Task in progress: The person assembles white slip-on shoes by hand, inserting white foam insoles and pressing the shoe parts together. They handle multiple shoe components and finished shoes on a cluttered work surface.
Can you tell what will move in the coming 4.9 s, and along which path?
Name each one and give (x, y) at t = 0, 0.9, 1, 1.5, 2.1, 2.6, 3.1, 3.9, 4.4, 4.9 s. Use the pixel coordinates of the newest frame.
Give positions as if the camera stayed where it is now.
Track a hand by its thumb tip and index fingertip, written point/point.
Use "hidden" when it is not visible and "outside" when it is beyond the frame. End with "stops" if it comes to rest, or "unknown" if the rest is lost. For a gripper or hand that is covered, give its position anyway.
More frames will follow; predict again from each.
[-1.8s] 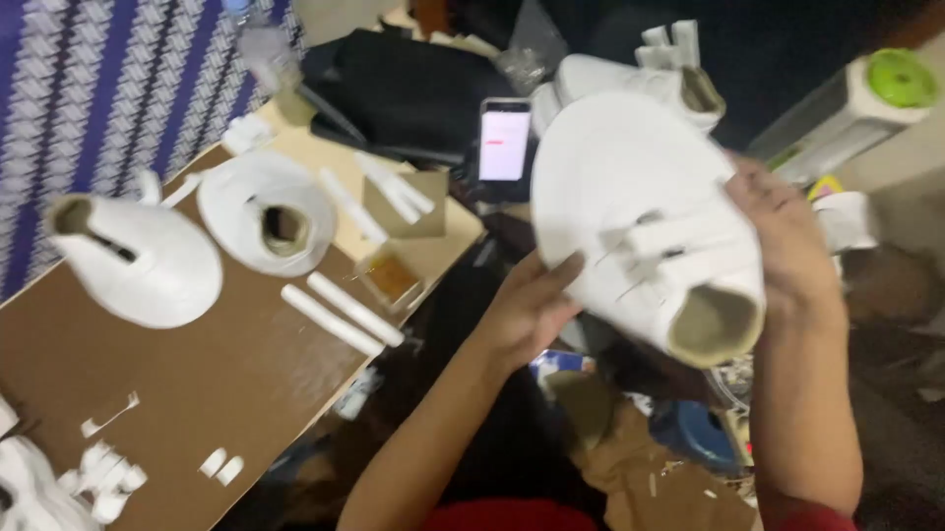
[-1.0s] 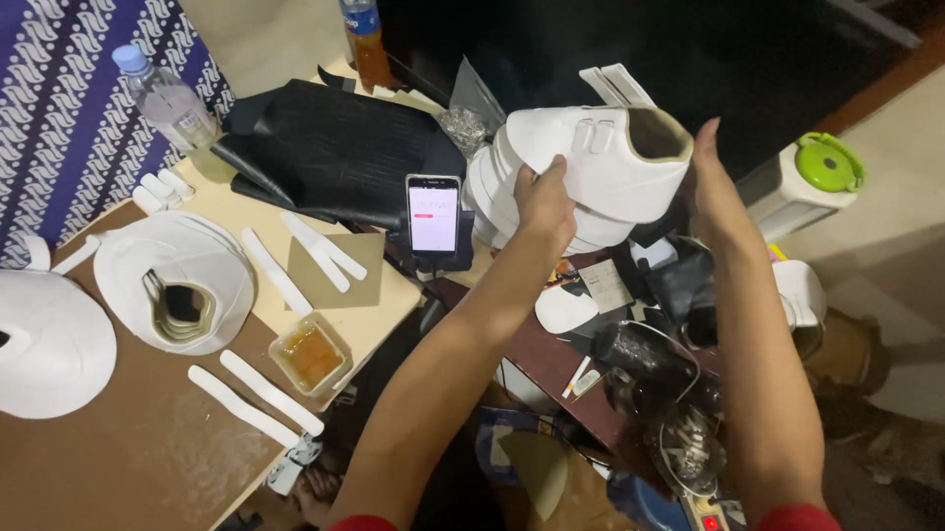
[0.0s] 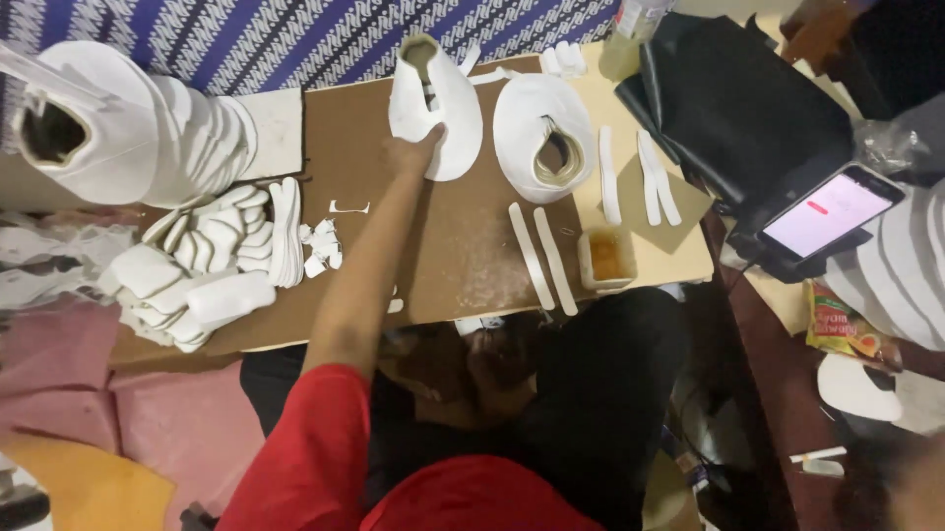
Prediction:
white shoe upper: (436, 111) (262, 284) (271, 338) (320, 395) (329, 419) (371, 395) (393, 385) (410, 428) (409, 422) (409, 414)
long white strap: (530, 257) (530, 257) (530, 257) (520, 218) (499, 270) (503, 310) (559, 349) (518, 422) (516, 426) (524, 411)
left hand: (437, 125)/(387, 138) (212, 309)/(241, 268) (206, 350)/(244, 318) (224, 378)/(288, 337) (253, 421)/(308, 354) (266, 435)/(304, 343) (364, 364)/(385, 320) (428, 447)/(428, 393) (441, 458)/(429, 394) (438, 432)/(429, 373)
right hand: (895, 373)/outside (513, 251)/(507, 244) (513, 249)/(507, 236) (513, 232)/(518, 203) (488, 247)/(492, 244) (455, 344)/(457, 318) (563, 357)/(542, 336) (469, 452)/(478, 433) (462, 456)/(472, 432) (470, 435)/(483, 415)

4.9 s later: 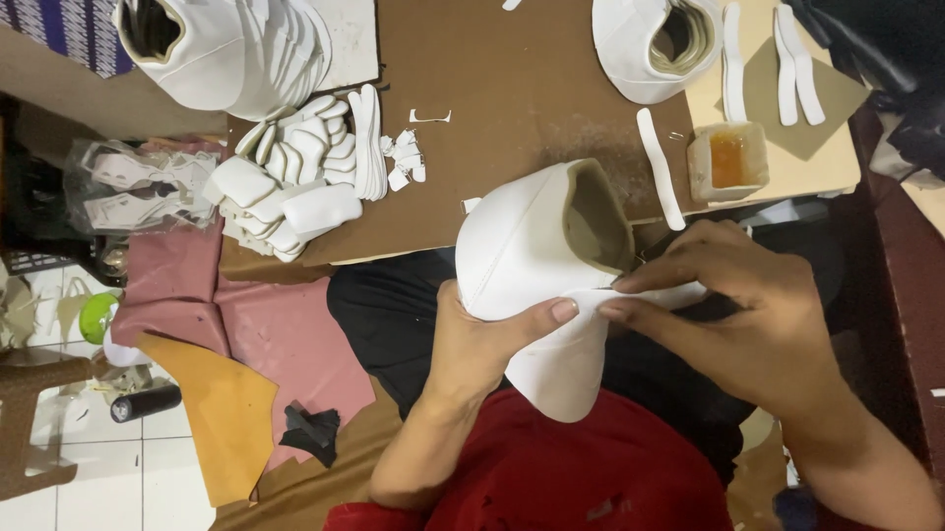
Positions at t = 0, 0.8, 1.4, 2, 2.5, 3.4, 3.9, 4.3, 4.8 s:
white shoe upper: (540, 283) (537, 266) (511, 253) (521, 271) (508, 293) (369, 279) (443, 266) (466, 238) (503, 267)
long white strap: (650, 298) (618, 276) (610, 289) (608, 295) (570, 309) (355, 197) (453, 198) (494, 187) (545, 212)
long white strap: (660, 168) (660, 168) (660, 168) (660, 168) (660, 168) (660, 168) (657, 170) (630, 129) (576, 264)
left hand: (569, 306)/(549, 253) (554, 275)/(540, 277) (539, 266)/(520, 265) (552, 306)/(532, 286) (539, 317)/(516, 270) (293, 265)/(326, 256) (387, 256)/(390, 224) (427, 224)/(440, 194) (492, 264)/(496, 230)
right hand: (607, 307)/(625, 283) (571, 291)/(581, 281) (577, 292)/(594, 286) (572, 314)/(573, 252) (538, 314)/(545, 308) (535, 195)/(526, 184) (606, 146)/(635, 117) (638, 143)/(651, 133) (603, 264)/(579, 238)

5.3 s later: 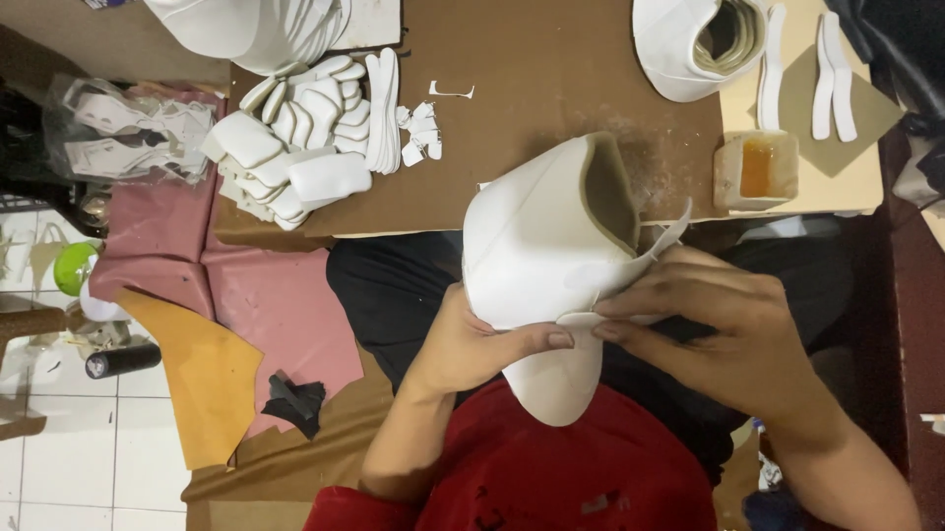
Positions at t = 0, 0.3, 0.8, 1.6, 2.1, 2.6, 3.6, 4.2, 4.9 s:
white shoe upper: (549, 273) (554, 273) (546, 269) (538, 266) (517, 274) (545, 283) (548, 265) (531, 263) (544, 285)
long white strap: (638, 265) (642, 263) (637, 255) (610, 247) (585, 233) (612, 253) (631, 236) (583, 232) (701, 292)
long white strap: (620, 317) (628, 313) (632, 304) (625, 281) (628, 282) (661, 312) (632, 275) (600, 268) (619, 293)
left hand: (567, 341)/(560, 303) (569, 338)/(562, 299) (565, 309)/(551, 257) (566, 293)/(541, 243) (496, 242)/(514, 216) (558, 292)/(558, 253) (556, 281)/(539, 279) (551, 258)/(516, 214) (518, 240)/(543, 225)
right hand: (598, 332)/(604, 311) (601, 327)/(610, 307) (588, 312)/(594, 292) (579, 305)/(586, 276) (679, 320)/(657, 278) (709, 333)/(660, 352) (616, 295)/(618, 275) (619, 273)/(602, 272) (750, 278)/(741, 264)

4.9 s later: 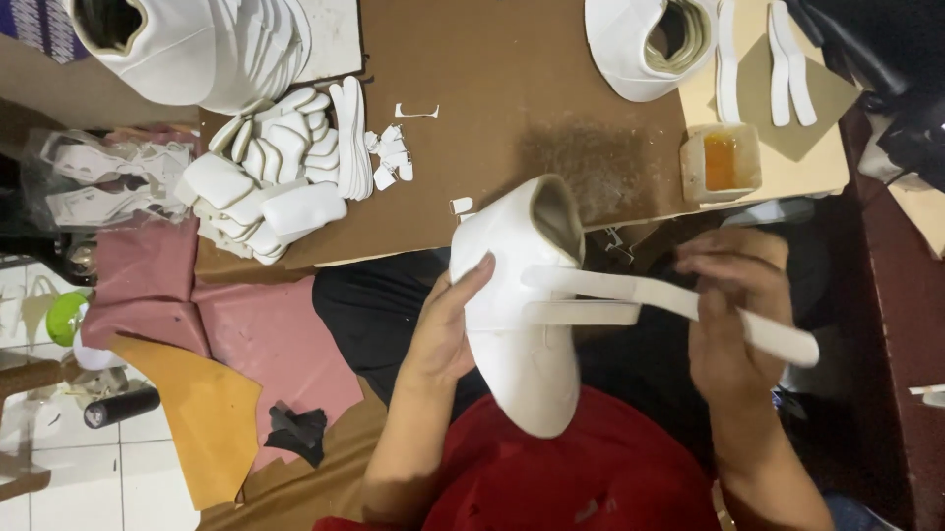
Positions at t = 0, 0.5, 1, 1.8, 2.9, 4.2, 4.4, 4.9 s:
white shoe upper: (520, 302) (525, 291) (527, 291) (511, 283) (560, 317) (525, 333) (532, 313) (569, 235)
long white strap: (667, 299) (585, 280) (600, 304) (581, 288) (514, 306) (534, 397) (604, 336) (654, 308)
long white strap: (582, 313) (577, 318) (583, 327) (575, 316) (530, 330) (546, 376) (592, 308) (603, 300)
small white buckle tab: (461, 205) (461, 205) (461, 205) (461, 205) (461, 205) (462, 188) (500, 111) (649, 274)
left hand: (489, 261)/(514, 242) (522, 281)/(528, 246) (553, 317)/(532, 299) (539, 295)/(504, 243) (494, 314)/(524, 260) (498, 327)/(497, 329) (519, 331)/(530, 301) (548, 259)/(570, 269)
right hand: (713, 282)/(702, 270) (595, 301)/(585, 274) (592, 300)/(601, 288) (606, 288)/(602, 259) (615, 270)/(582, 269) (460, 203)/(458, 188) (490, 118)/(489, 111) (659, 296)/(675, 285)

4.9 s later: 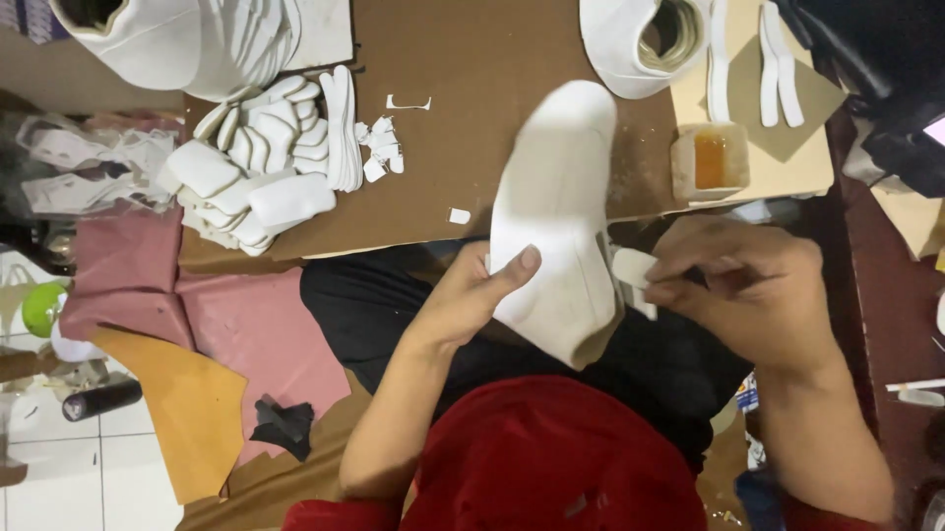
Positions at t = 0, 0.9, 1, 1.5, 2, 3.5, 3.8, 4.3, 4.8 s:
white shoe upper: (555, 229) (547, 225) (548, 226) (541, 229) (530, 230) (382, 247) (403, 196) (466, 218) (469, 187)
long white strap: (638, 302) (642, 319) (644, 322) (645, 320) (637, 322) (453, 230) (500, 211) (552, 226) (573, 235)
long white strap: (588, 294) (616, 273) (616, 274) (613, 274) (603, 275) (430, 203) (479, 182) (535, 201) (567, 212)
small white buckle tab: (632, 267) (582, 321) (580, 322) (580, 320) (576, 320) (389, 234) (430, 218) (493, 219) (524, 246)
small white buckle tab: (459, 215) (459, 215) (459, 215) (459, 215) (459, 215) hidden hidden (618, 160) (549, 297)
left hand: (534, 251)/(556, 263) (544, 302)/(507, 331) (545, 305)/(507, 331) (541, 305)/(487, 333) (562, 340)/(508, 336) (379, 280)/(361, 236) (431, 263)/(407, 202) (495, 274)/(494, 233) (514, 299)/(497, 283)
right hand: (642, 290)/(658, 279) (591, 322)/(605, 308) (590, 328)/(605, 311) (594, 323)/(606, 306) (585, 325)/(599, 312) (451, 217)/(448, 190) (490, 206)/(497, 179) (644, 161)/(649, 151) (575, 297)/(572, 288)

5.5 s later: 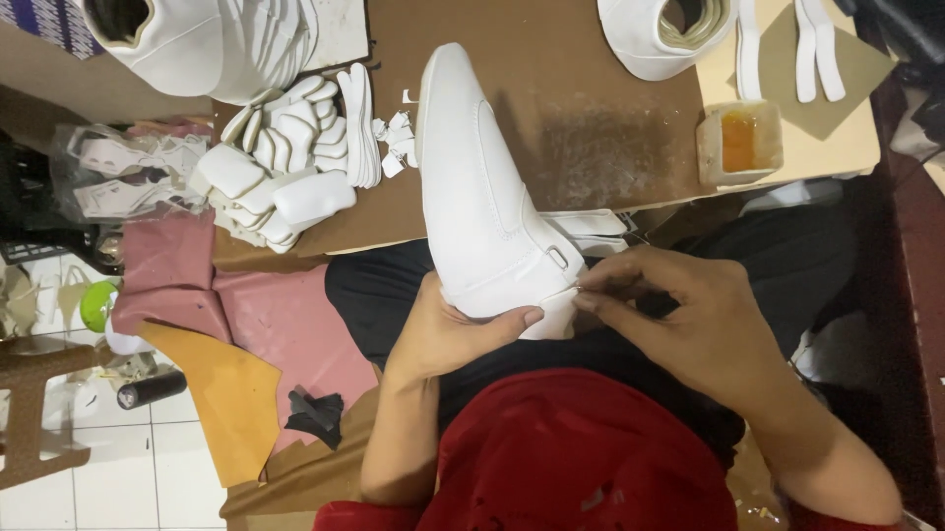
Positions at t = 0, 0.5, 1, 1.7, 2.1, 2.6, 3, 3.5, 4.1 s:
white shoe upper: (487, 204) (485, 207) (475, 209) (467, 226) (489, 226) (575, 226) (582, 231) (600, 247) outside
long white strap: (595, 245) (598, 245) (609, 224) (587, 219) (529, 308) (594, 339) (586, 340) (603, 333) outside
long white strap: (585, 224) (585, 221) (580, 206) (557, 206) (515, 272) (591, 319) (587, 315) (610, 299) outside
small white buckle tab: (549, 261) (548, 259) (535, 255) (531, 264) (530, 278) (530, 293) (532, 296) hidden hidden
small white buckle tab: (558, 301) (558, 297) (568, 278) (569, 273) (551, 299) (532, 327) (531, 328) hidden hidden
left hand: (534, 314)/(521, 286) (548, 319)/(532, 273) (544, 291)/(523, 253) (552, 267)/(499, 222) (510, 286)/(503, 231) (531, 300)/(538, 219) (539, 306)/(547, 230) (558, 290)/(556, 238) outside
right hand: (584, 305)/(580, 283) (577, 298)/(579, 278) (572, 282)/(584, 254) (546, 285)/(566, 235) (766, 311)/(693, 286) (619, 292)/(613, 242) (618, 289)/(616, 243) (655, 297)/(645, 244) outside

